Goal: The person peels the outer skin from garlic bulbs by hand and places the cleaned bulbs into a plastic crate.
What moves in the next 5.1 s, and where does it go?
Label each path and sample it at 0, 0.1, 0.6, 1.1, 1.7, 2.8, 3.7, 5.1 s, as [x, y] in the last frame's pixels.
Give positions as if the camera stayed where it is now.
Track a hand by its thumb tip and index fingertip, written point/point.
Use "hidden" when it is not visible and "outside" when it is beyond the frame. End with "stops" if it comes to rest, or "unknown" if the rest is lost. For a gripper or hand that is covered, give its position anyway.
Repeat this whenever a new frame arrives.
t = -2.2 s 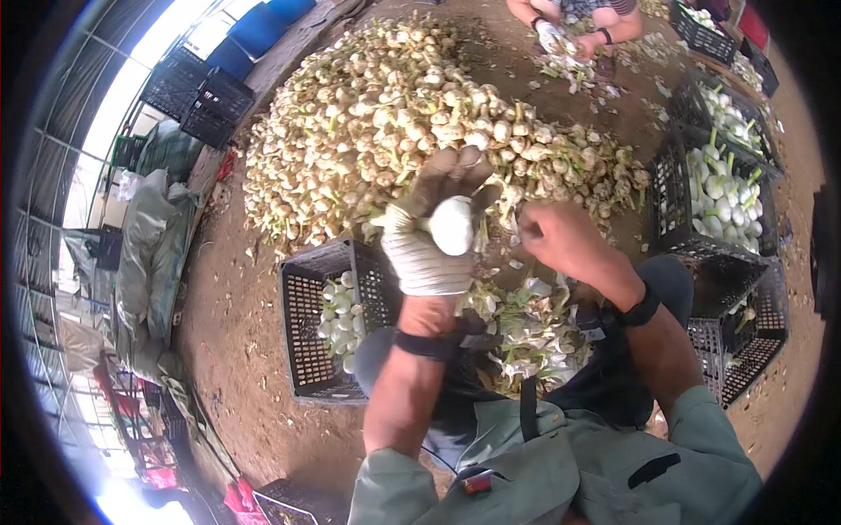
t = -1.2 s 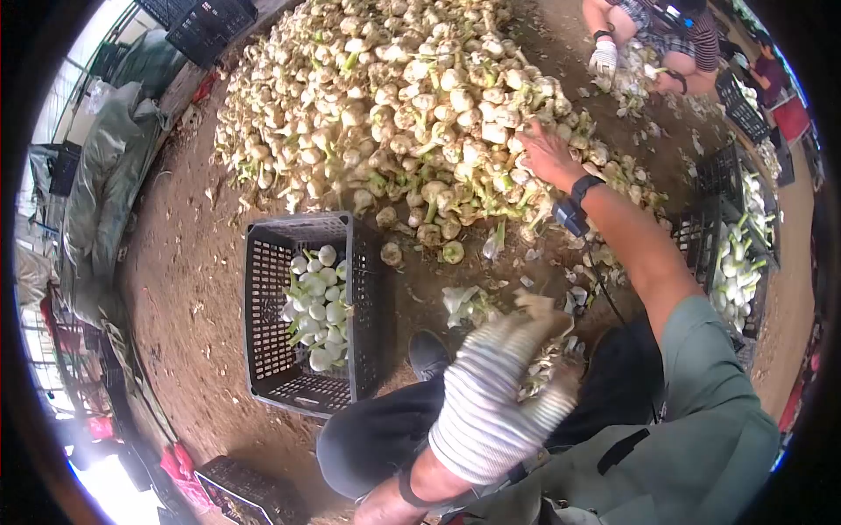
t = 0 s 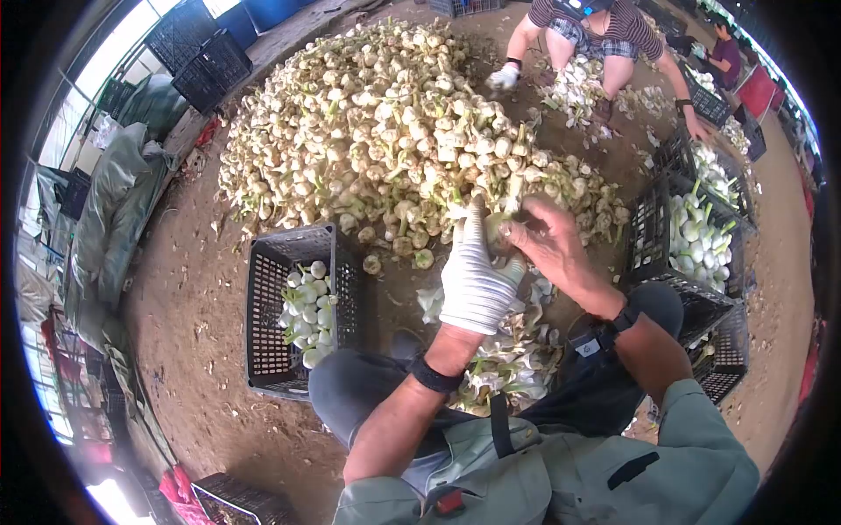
garlic bulb: [501, 231] [505, 231] [501, 229] [497, 230] [493, 228] [483, 229] [443, 234] [491, 250]
left hand: [514, 250]/[477, 194] [515, 253]/[480, 198] [512, 251]/[484, 201] [517, 239]/[485, 202] [499, 226]/[467, 192] [500, 221]/[463, 204] [397, 208]/[438, 203] [502, 238]/[489, 217]
right hand: [503, 220]/[508, 210] [508, 220]/[520, 218] [515, 218]/[533, 231] [516, 208]/[518, 218] [517, 209]/[501, 217] [505, 224]/[511, 235] [505, 226]/[519, 238] [506, 251]/[519, 242]

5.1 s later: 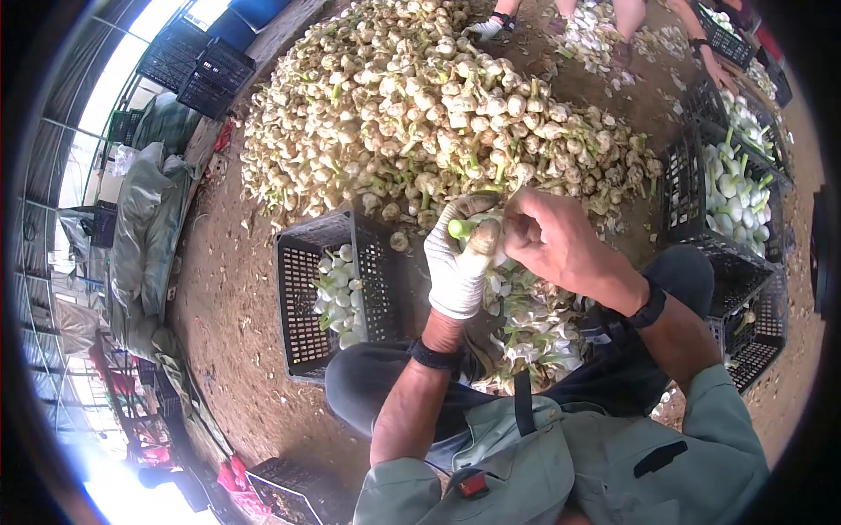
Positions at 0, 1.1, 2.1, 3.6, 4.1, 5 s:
garlic bulb: hidden hidden hidden hidden [511, 241] [465, 202]
left hand: [496, 220]/[485, 195] [477, 238]/[468, 189] [445, 221]/[460, 197] [278, 283]/[300, 253] [310, 257]/[338, 233] [487, 209]/[468, 175]
right hand: [506, 233]/[520, 222] [507, 197]/[502, 203] [492, 228]/[494, 207] [503, 275]/[518, 266] [507, 225]/[523, 224] [486, 181]/[482, 186]

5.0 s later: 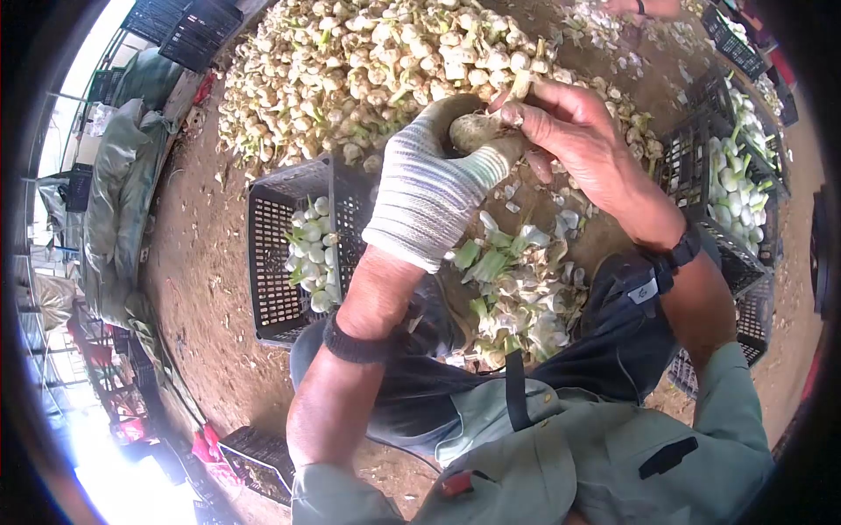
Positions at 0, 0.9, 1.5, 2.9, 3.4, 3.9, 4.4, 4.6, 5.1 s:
garlic bulb: [478, 133] [488, 157] [517, 155] [500, 149] [502, 152] [507, 157] [506, 157] [520, 151] [490, 154]
left hand: [507, 141]/[481, 105] [507, 181]/[488, 133] [534, 182]/[514, 132] [486, 125]/[489, 106] [515, 136]/[461, 93] [496, 114]/[498, 109] [468, 118]/[518, 117] [491, 119]/[523, 105] [466, 110]/[493, 127]
right hand: [512, 105]/[499, 117] [502, 127]/[499, 127] [538, 144]/[540, 153] [531, 141]/[531, 148] [528, 126]/[517, 145] [524, 139]/[511, 142] [541, 119]/[525, 137] [547, 103]/[529, 119] [527, 124]/[516, 142]

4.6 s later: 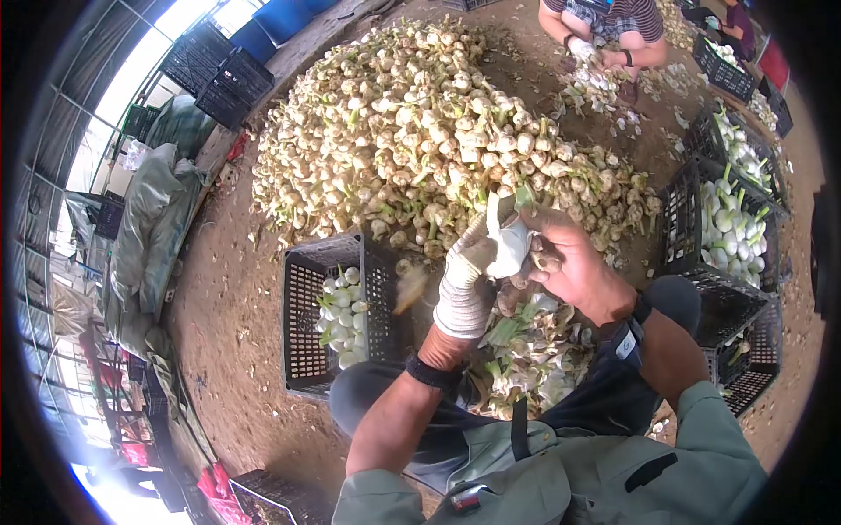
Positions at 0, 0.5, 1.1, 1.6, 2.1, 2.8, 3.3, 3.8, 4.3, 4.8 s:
garlic bulb: [507, 247] [489, 246] [457, 259] [480, 264] [489, 265] [480, 275] [477, 274] [474, 281] [472, 280] [489, 260]
left hand: [482, 231]/[512, 207] [469, 215]/[492, 223] [437, 236]/[446, 220] [467, 242]/[476, 222] [471, 241]/[484, 228] [435, 236]/[484, 241] [429, 238]/[474, 240] [430, 241]/[470, 243] [429, 240]/[473, 245] [463, 240]/[494, 247]
right hand: [528, 207]/[514, 221] [515, 222]/[509, 235] [505, 253]/[510, 223] [524, 219]/[520, 219] [495, 263]/[505, 259] [499, 274]/[504, 272] [499, 271]/[512, 270] [512, 252]/[521, 250] [501, 270]/[509, 263] [513, 251]/[516, 252]

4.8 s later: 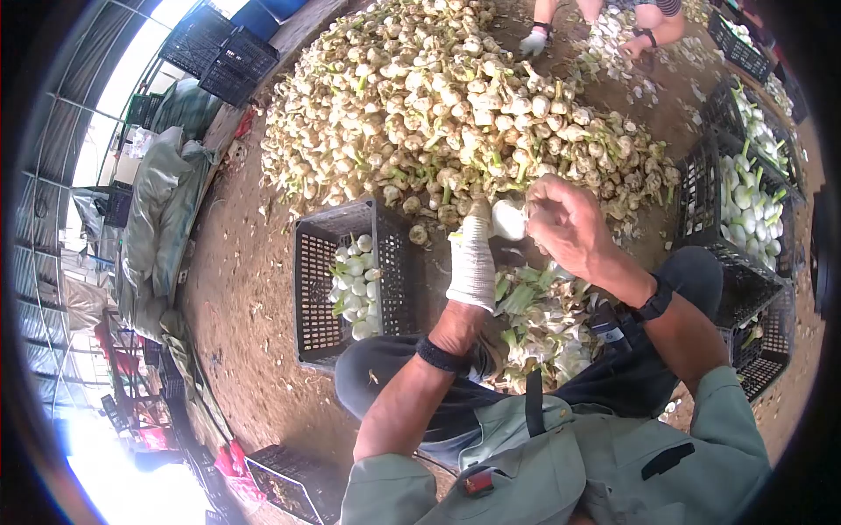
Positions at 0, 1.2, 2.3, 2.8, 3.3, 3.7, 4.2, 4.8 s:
garlic bulb: hidden hidden [504, 200] [527, 195] [497, 210] [509, 209] [503, 216] [503, 234]
left hand: [480, 199]/[513, 207] [229, 271]/[258, 221] [496, 197]/[487, 171] [538, 208]/[500, 166] [447, 183]/[507, 199] [480, 191]/[504, 201] [469, 197]/[510, 211] [473, 212]/[524, 204]
right hand: [532, 211]/[536, 211] [486, 254]/[496, 247] [526, 169]/[523, 162] [544, 177]/[541, 185] [526, 178]/[510, 188] [525, 175]/[513, 188] [527, 181]/[514, 192] [523, 203]/[508, 208]

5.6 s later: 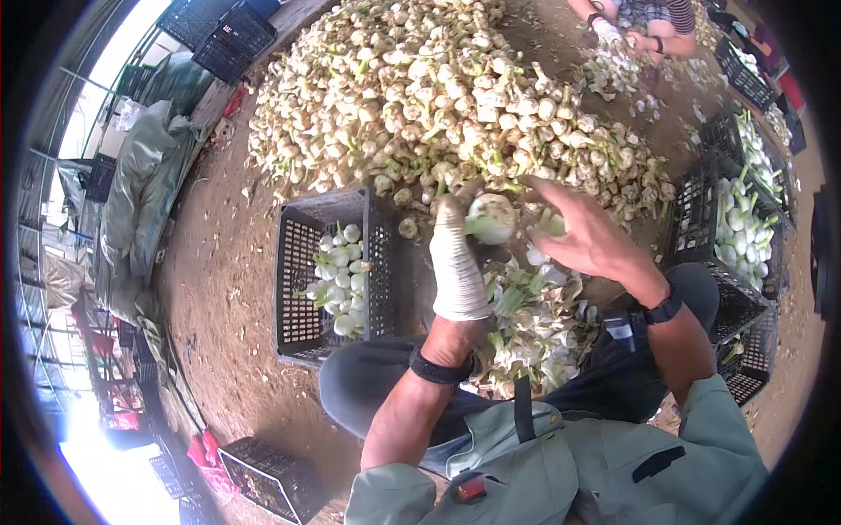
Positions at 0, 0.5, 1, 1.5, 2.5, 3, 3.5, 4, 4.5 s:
garlic bulb: [490, 219] [522, 227] [518, 234] [517, 235] [489, 251] [474, 246] hidden hidden hidden
garlic bulb: hidden hidden hidden hidden hidden hidden hidden [531, 196] [514, 196]
left hand: [447, 192]/[478, 180] [505, 204]/[515, 188] [499, 210]/[509, 191] [512, 238]/[496, 190] [468, 219]/[479, 196] [430, 211]/[457, 210] [286, 254]/[330, 212] [337, 227]/[382, 204] [479, 200]/[464, 184]
right hand: [533, 223]/[531, 176] [537, 225]/[534, 205] [540, 225]/[543, 208] [544, 198]/[552, 189] [514, 235]/[508, 228] [519, 241]/[524, 234] [534, 276]/[530, 264] [541, 187]/[538, 185] [524, 170]/[549, 186]

